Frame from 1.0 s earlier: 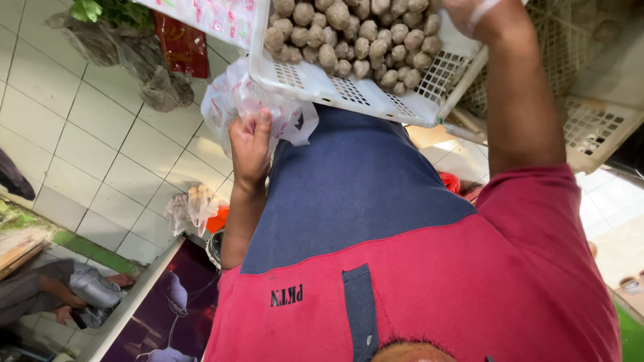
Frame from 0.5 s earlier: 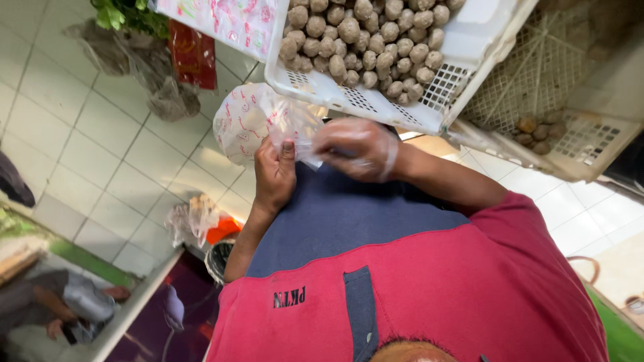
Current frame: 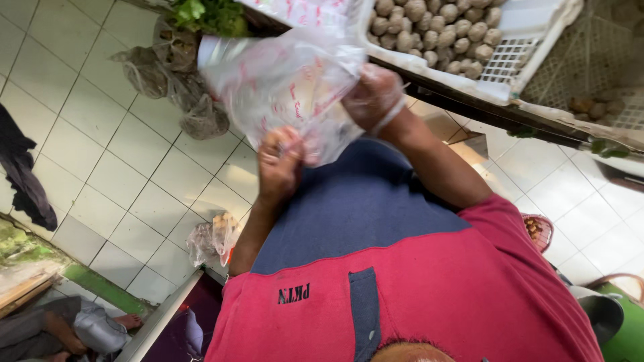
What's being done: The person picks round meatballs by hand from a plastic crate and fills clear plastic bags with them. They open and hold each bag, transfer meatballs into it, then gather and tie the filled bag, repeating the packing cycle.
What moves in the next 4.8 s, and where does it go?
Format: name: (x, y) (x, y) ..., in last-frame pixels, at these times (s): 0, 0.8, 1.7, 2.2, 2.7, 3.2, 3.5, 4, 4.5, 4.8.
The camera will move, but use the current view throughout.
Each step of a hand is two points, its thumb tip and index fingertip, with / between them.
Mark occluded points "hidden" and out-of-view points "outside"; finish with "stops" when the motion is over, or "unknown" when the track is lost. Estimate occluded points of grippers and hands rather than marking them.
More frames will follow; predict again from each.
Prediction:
clear plastic bag with red print: (287, 93) (269, 92) (343, 97) (468, 33) (473, 32) (470, 31) (467, 33) (469, 30) (467, 32) (464, 35)
round grey-brown meatball: hidden hidden hidden hidden hidden (484, 30) (464, 35) (428, 45) (428, 48) (427, 50)
left hand: (299, 142)/(286, 153) (289, 95)/(284, 73) (290, 138)/(291, 111) outside (434, 20)/outside (438, 15)/outside (430, 2)/outside outside (422, 9)/outside (419, 12)/outside
right hand: (338, 91)/(338, 85) (309, 126)/(316, 112) (373, 125)/(366, 61) (466, 83)/(484, 26) outside (484, 11)/(479, 6) outside outside outside outside

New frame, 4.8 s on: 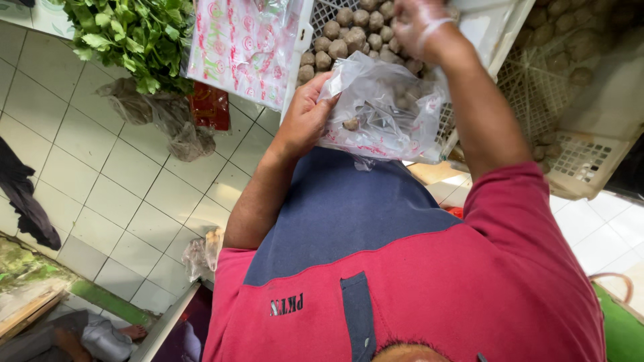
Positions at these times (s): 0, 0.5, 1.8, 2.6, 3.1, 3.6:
left hand: (339, 94)/(352, 75) (338, 91)/(348, 66) (340, 97)/(349, 71) (334, 97)/(346, 74) (338, 103)/(356, 91) (339, 106)/(355, 96)
right hand: (395, 21)/(395, 11) (389, 8)/(396, 1) outside unknown

